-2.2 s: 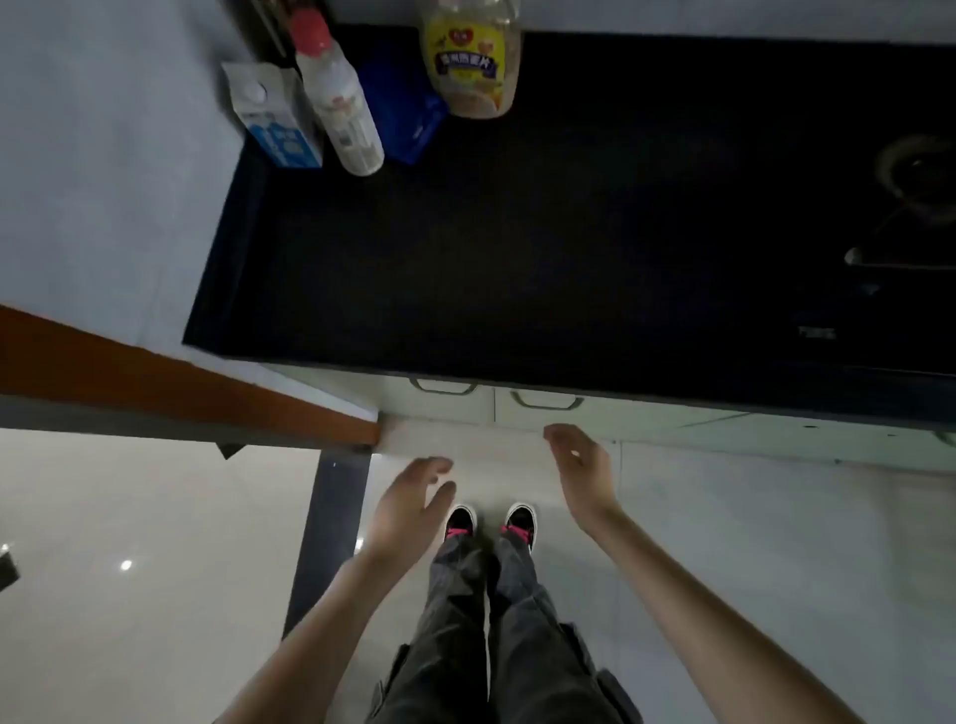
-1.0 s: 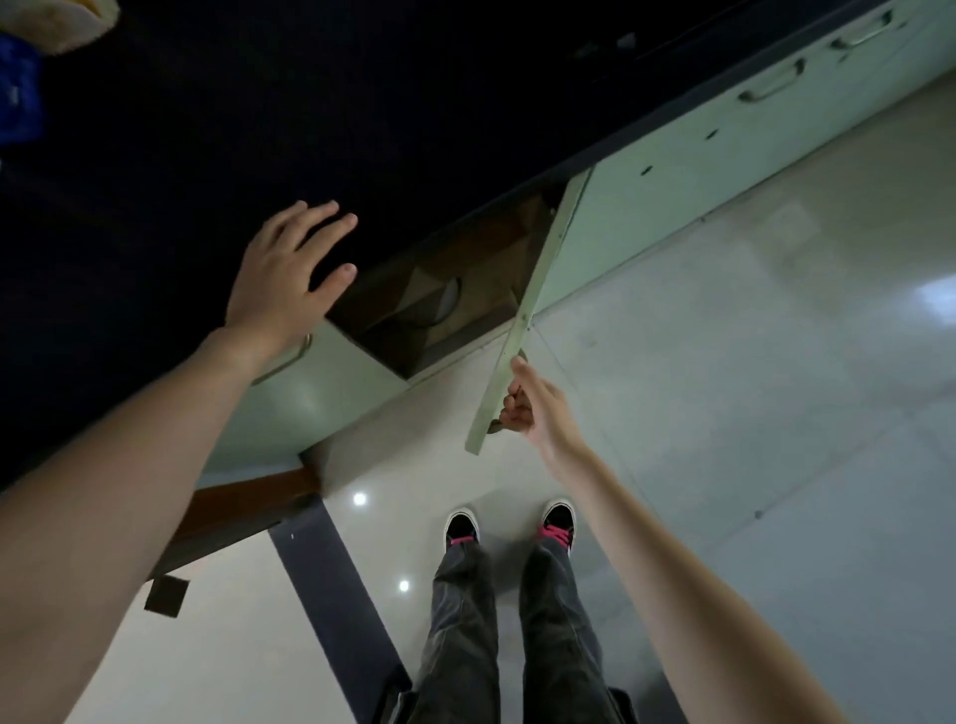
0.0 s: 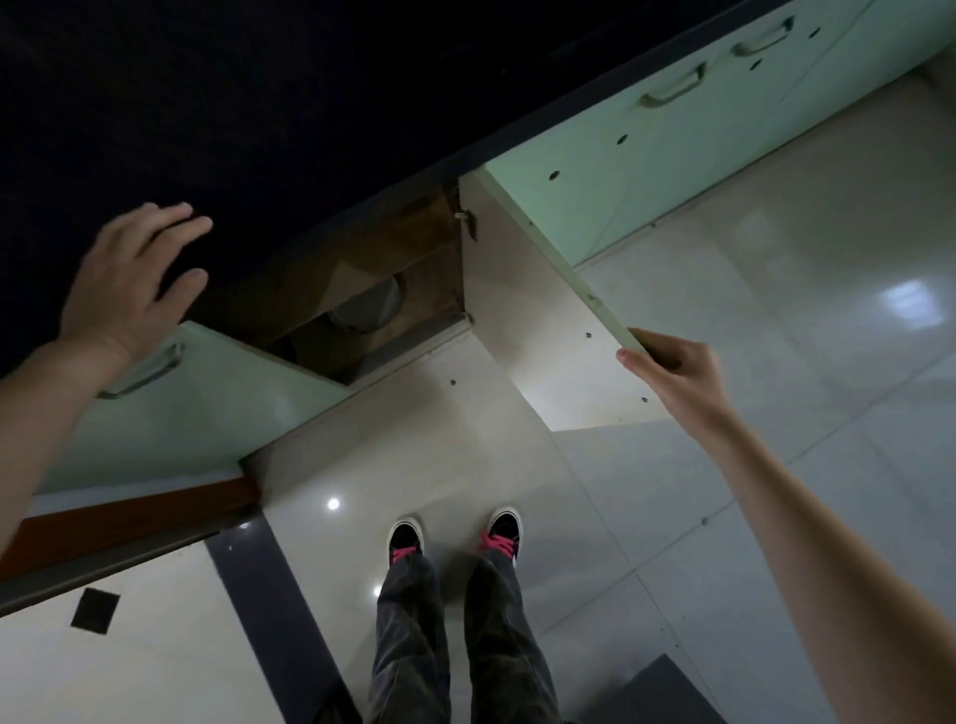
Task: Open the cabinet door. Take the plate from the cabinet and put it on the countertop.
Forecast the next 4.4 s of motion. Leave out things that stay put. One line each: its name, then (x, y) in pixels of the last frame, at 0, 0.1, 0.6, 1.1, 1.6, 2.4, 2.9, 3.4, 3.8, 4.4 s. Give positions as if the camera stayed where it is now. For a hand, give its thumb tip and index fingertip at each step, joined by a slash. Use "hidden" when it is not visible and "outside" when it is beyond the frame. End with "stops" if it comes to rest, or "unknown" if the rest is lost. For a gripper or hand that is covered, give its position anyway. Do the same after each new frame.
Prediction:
light green cabinet door: (550, 321) (544, 319) (393, 403) stops
light green cabinet door: (187, 411) (187, 411) (187, 411) (187, 411) (177, 428) (119, 530) (130, 555) (132, 563) (112, 568) (112, 568)
left hand: (199, 265)/(205, 220) (201, 266)/(204, 218) (39, 312)/(49, 288) (82, 386)/(140, 375) (84, 427)/(126, 436) (16, 711)/outside outside outside (111, 583)/(100, 568) (254, 419)/(248, 417)
right hand: (622, 352)/(620, 357) (622, 352)/(622, 360) (290, 314)/(295, 283) (35, 349)/outside (42, 365)/outside (40, 366)/outside (36, 365)/outside (31, 373)/outside (233, 432)/(226, 414) (305, 375)/(304, 365)

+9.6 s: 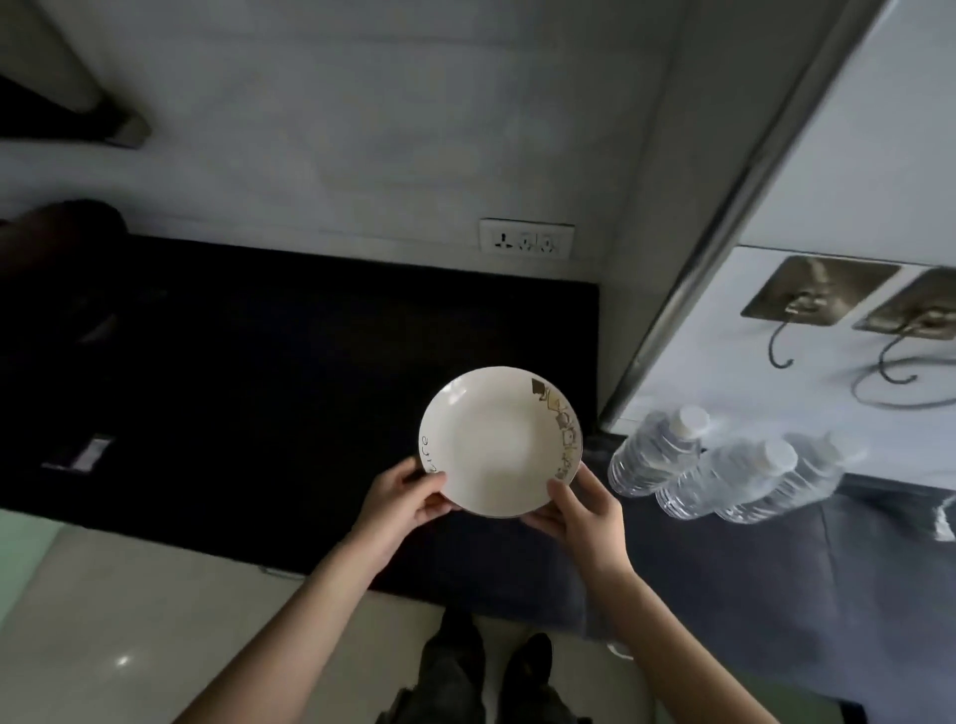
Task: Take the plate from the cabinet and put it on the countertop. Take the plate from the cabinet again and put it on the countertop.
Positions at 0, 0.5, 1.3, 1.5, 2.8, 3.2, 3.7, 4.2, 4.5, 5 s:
white plate with yellow cartoon rim: (500, 442) (515, 353) (522, 333) stops
left hand: (444, 479)/(448, 464) (473, 367)/(474, 360) (479, 349)/(478, 346) (449, 365)/(454, 363) outside outside outside outside outside outside
right hand: (548, 482)/(546, 455) (544, 386)/(552, 374) (551, 365)/(552, 369) (536, 394)/(526, 394) outside outside outside outside outside outside

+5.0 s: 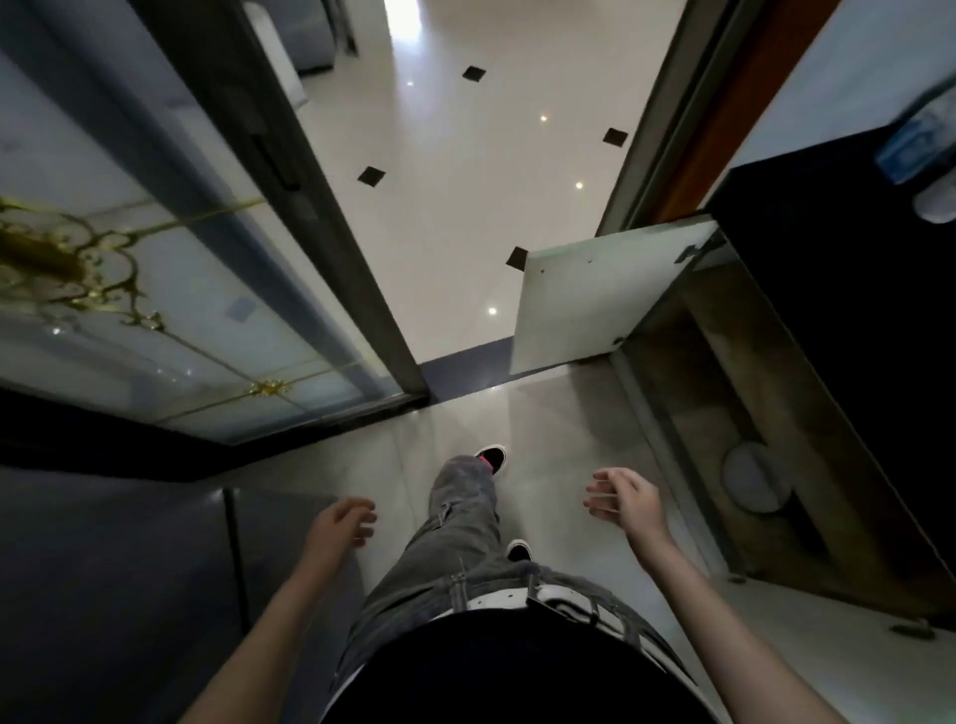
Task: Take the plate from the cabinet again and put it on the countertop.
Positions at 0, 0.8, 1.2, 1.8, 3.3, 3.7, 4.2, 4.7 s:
white plate with lettering and orange pattern: (756, 476) (756, 476) (756, 476) (746, 477) (748, 528) (522, 720) outside outside
left hand: (363, 513)/(376, 513) (603, 361)/(607, 371) (664, 427)/(668, 434) (727, 457)/(726, 457) (690, 460)/(704, 467) (550, 611)/(555, 640) outside outside
right hand: (610, 477)/(594, 481) (710, 536)/(702, 518) (723, 524)/(718, 514) (746, 504)/(756, 507) (671, 596)/(727, 610) (426, 694)/outside outside outside

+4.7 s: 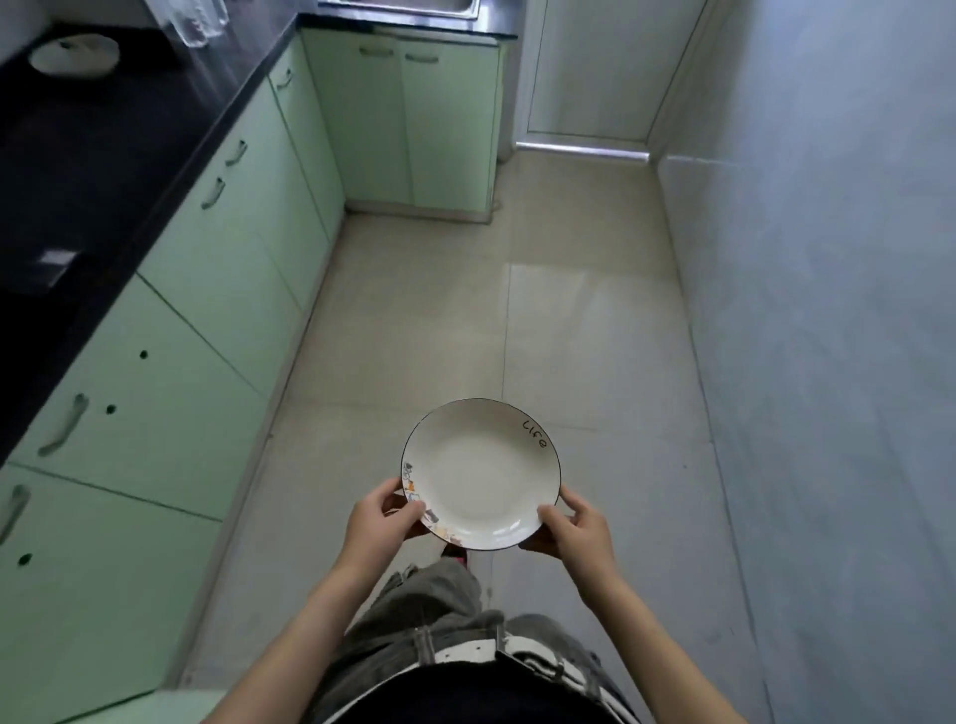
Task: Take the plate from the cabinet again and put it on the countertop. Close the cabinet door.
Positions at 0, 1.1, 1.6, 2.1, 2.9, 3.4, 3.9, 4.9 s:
white plate with lettering and orange pattern: (481, 473) (440, 83) (367, 0) outside (58, 25) (16, 64) (10, 65) (57, 8)
left hand: (420, 509)/(431, 491) (418, 147)/(417, 147) (359, 68)/(358, 67) (285, 36)/(276, 28) (86, 92)/(76, 94) (34, 117)/(25, 117) (25, 114)/(22, 121) (352, 104)/(347, 103)
right hand: (541, 517)/(532, 484) (478, 120)/(464, 111) (404, 37)/(388, 21) outside (103, 52)/(81, 36) (67, 87)/(53, 86) (59, 85)/(58, 93) (260, 101)/(270, 100)

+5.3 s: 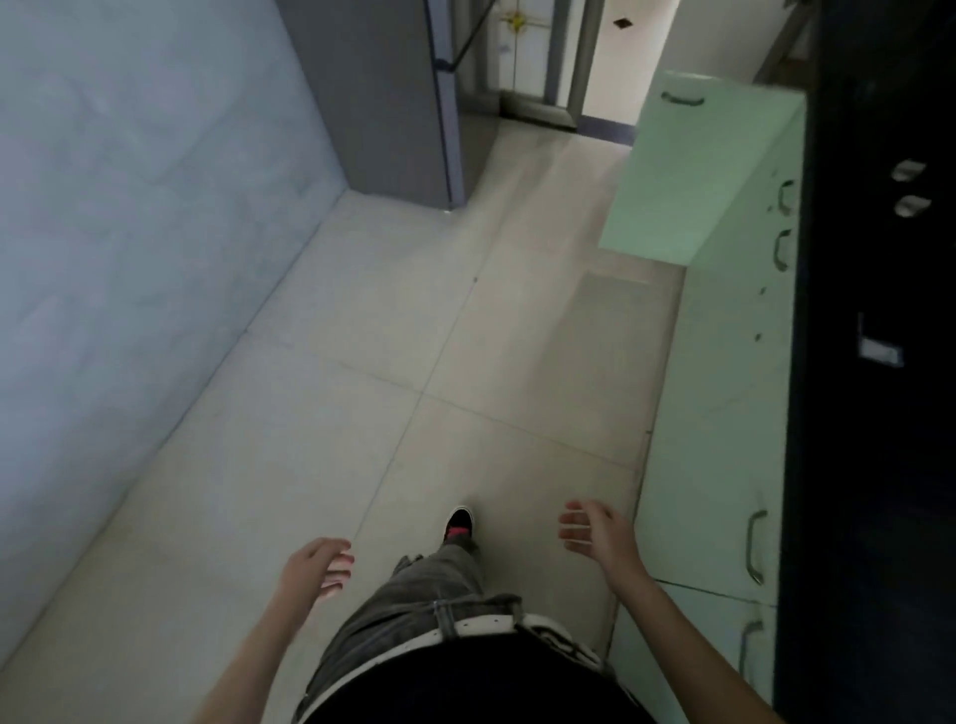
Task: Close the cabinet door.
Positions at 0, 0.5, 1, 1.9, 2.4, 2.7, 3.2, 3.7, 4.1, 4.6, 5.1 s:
light green cabinet door: (695, 167) (695, 167) (695, 167) (695, 167) (695, 167) (695, 167) (695, 167) (695, 167) (684, 157) (717, 121) (746, 118)
left hand: (338, 554)/(349, 557) (429, 327)/(437, 329) (443, 197)/(452, 199) (528, 14)/(533, 16) outside outside outside (818, 29)/(843, 34) (824, 47)/(844, 60) stops
right hand: (581, 507)/(563, 514) (615, 365)/(598, 370) (614, 175)/(601, 181) (644, 44)/(634, 46) outside/(675, 0) (693, 4)/(685, 0) (708, 20)/(713, 12) (731, 87)/(734, 104) (738, 86)/(747, 101) (775, 59)/(772, 88) (800, 48)/(785, 87)

